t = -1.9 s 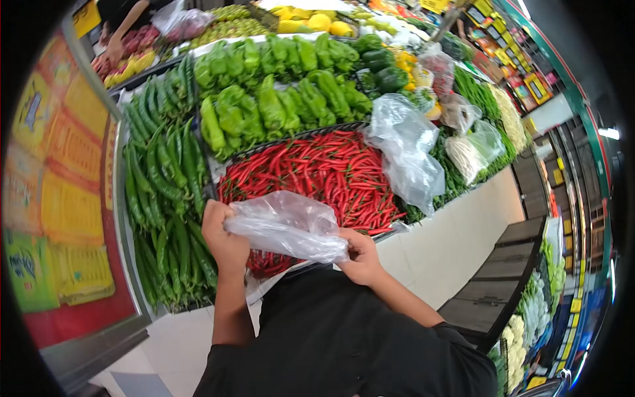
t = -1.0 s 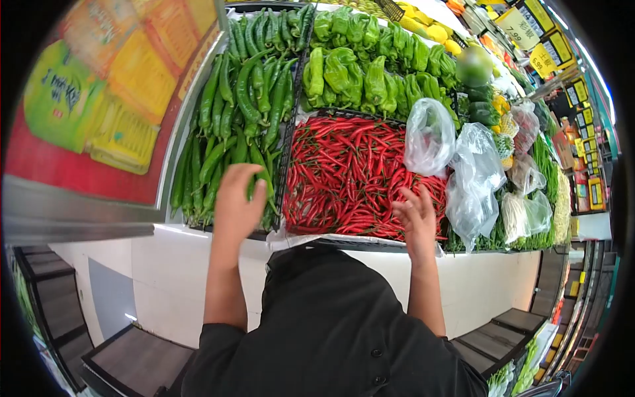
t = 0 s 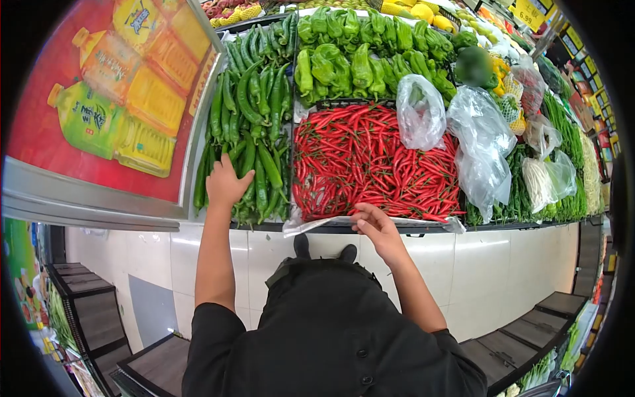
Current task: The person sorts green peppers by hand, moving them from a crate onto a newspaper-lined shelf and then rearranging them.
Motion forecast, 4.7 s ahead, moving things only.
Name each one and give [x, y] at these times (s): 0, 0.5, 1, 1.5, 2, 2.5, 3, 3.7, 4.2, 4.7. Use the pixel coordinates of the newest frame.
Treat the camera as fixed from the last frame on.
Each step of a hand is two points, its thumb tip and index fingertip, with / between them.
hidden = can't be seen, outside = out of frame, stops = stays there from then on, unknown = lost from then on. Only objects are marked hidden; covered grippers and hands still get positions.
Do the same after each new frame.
bunch of long green peppers: [258, 174] [252, 168] [250, 163] [250, 170] [236, 173] [232, 166] [342, 132] [338, 163] stops
bunch of long green peppers: hidden hidden hidden hidden hidden hidden [218, 174] [218, 174] [229, 175] [235, 182]
left hand: [251, 174]/[224, 156] [247, 183]/[225, 156] [248, 182]/[228, 154] [244, 181]/[229, 156] [225, 188]/[221, 164] [220, 194]/[212, 152] [339, 154]/[326, 117] [252, 191]/[251, 172] [221, 182]/[202, 164] [230, 177]/[216, 158]
right hand: [359, 222]/[356, 206] [255, 190]/[272, 157] [250, 185]/[273, 155] [244, 176]/[264, 156] [221, 186]/[238, 157] [215, 195]/[241, 144] [340, 140]/[362, 117] [340, 159]/[360, 129] [252, 184]/[268, 157] [252, 180]/[272, 155]

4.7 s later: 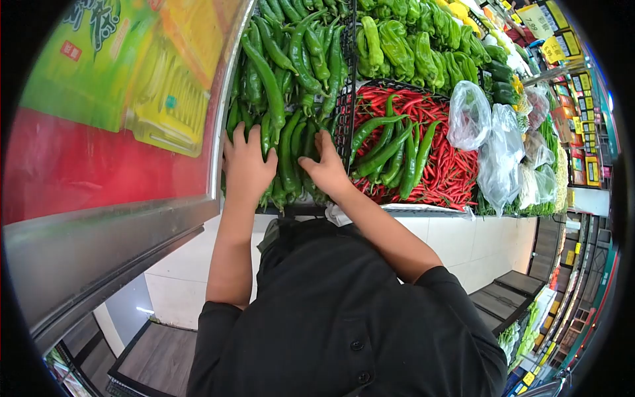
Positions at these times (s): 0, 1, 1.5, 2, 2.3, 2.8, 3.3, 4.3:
bunch of long green peppers: [283, 161] [277, 161] [271, 167] [279, 180] [280, 186] [288, 194] [322, 206] [428, 137]
left hand: [271, 152]/[252, 125] [280, 159]/[246, 132] [269, 152]/[245, 129] [271, 171]/[256, 146] [263, 178]/[253, 155] [266, 195]/[257, 174] [322, 222]/[293, 195] [450, 150]/[437, 112]
right hand: [300, 158]/[321, 128] [283, 158]/[304, 139] [275, 153]/[295, 137] [281, 169]/[299, 146] [281, 184]/[298, 147] [291, 198]/[303, 156] [347, 225]/[341, 171] [449, 139]/[459, 121]

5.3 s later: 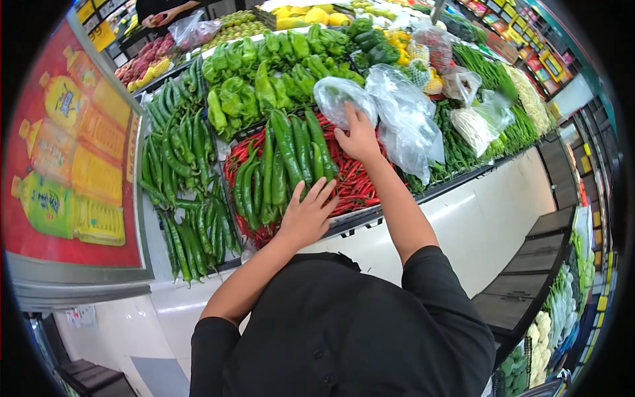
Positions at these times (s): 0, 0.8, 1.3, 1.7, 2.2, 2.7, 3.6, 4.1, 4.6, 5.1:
small clear plastic bag: [344, 101] [448, 110] [433, 107] [425, 98] stops
large clear plastic bag: [405, 121] [474, 122] [457, 115] [456, 119] [452, 123] stops
left hand: [328, 219]/[337, 198] [330, 211]/[336, 193] [331, 211]/[338, 192] [329, 212]/[335, 194] [310, 215]/[319, 200] [196, 241]/[172, 234] [207, 247]/[177, 224] [204, 247]/[178, 222] [205, 244]/[182, 220] [179, 230]/[183, 221]
right hand: [338, 130]/[349, 104] [443, 128]/[461, 112] [427, 118]/[434, 112] [431, 121]/[436, 112] [337, 190]/[339, 162] [321, 187]/[325, 154] [203, 248]/[210, 217] [202, 249]/[222, 221] [197, 243]/[223, 228] [191, 247]/[207, 221]

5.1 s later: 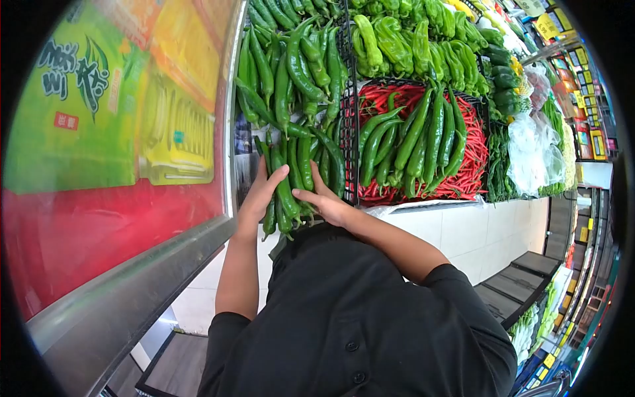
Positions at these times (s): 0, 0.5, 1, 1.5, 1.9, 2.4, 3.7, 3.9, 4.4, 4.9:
bunch of long green peppers: [286, 187] [286, 209] [311, 246] [369, 194] [443, 142] [474, 148] stops
left hand: [284, 166]/[274, 150] [276, 199]/[262, 177] [315, 255]/[276, 225] [394, 199]/[344, 154] [477, 157]/[450, 104] [494, 150]/[474, 113] [334, 193]/[316, 161] [324, 190]/[320, 162] [289, 159]/[299, 143] [316, 174]/[305, 166]
right hand: [294, 192]/[308, 159] [297, 232]/[307, 187] [344, 275]/[317, 216] [393, 220]/[373, 156] [451, 176]/[452, 127] [492, 152]/[486, 137] [350, 197]/[345, 173] [352, 195]/[350, 175] [339, 184]/[342, 157] [331, 181]/[334, 150]

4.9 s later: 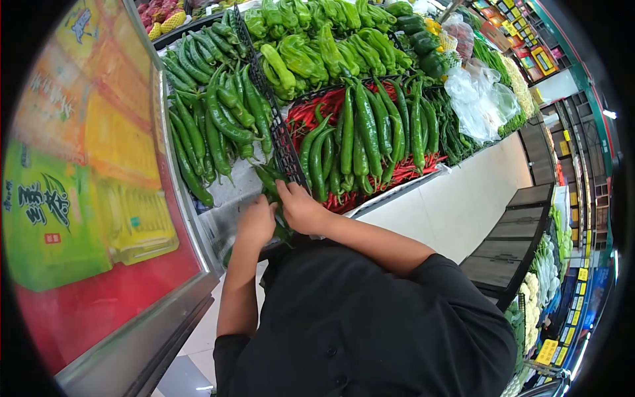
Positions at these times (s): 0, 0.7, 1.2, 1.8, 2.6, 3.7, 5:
small bunch of dark green peppers: [277, 201] [264, 201] [272, 210] [289, 224] [457, 113] [441, 123] [445, 129]
left hand: [273, 208]/[262, 203] [262, 196]/[255, 192] [267, 199]/[253, 192] [280, 206]/[277, 197] [478, 138]/[450, 105] [246, 192]/[230, 187] [208, 111]/[173, 121]
right hand: [288, 209]/[280, 180] [268, 209]/[281, 175] [267, 207]/[274, 179] [290, 229]/[287, 184] [462, 151]/[466, 97] [438, 115]/[447, 105] [219, 104]/[234, 80]

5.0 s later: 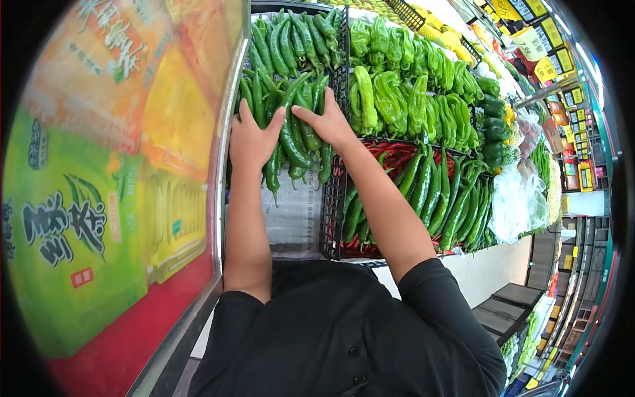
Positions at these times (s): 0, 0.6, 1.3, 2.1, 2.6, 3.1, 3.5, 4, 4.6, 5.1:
large bunch of long green peppers: [288, 129] [290, 140] [314, 153] [546, 219] [481, 191] [475, 198] stops
pair of curved green peppers: hidden hidden hidden [310, 172] [310, 172] [310, 172] [310, 172] [293, 162] [278, 190] [257, 117]
left hand: [283, 113]/[240, 101] [292, 119]/[250, 106] [320, 138]/[286, 110] [563, 211]/[560, 182] [492, 192]/[479, 160] [490, 200]/[486, 170] [317, 205]/[306, 190] [313, 183]/[278, 167] [294, 206]/[274, 181] [267, 141]/[248, 124]
right hand: [296, 109]/[319, 89] [289, 123]/[314, 105] [322, 151]/[348, 109] [564, 218]/[560, 189] [501, 184]/[497, 177] [503, 186]/[498, 180] [498, 206]/[496, 192] [501, 211]/[507, 210] [490, 192]/[509, 185] [312, 132]/[338, 106]

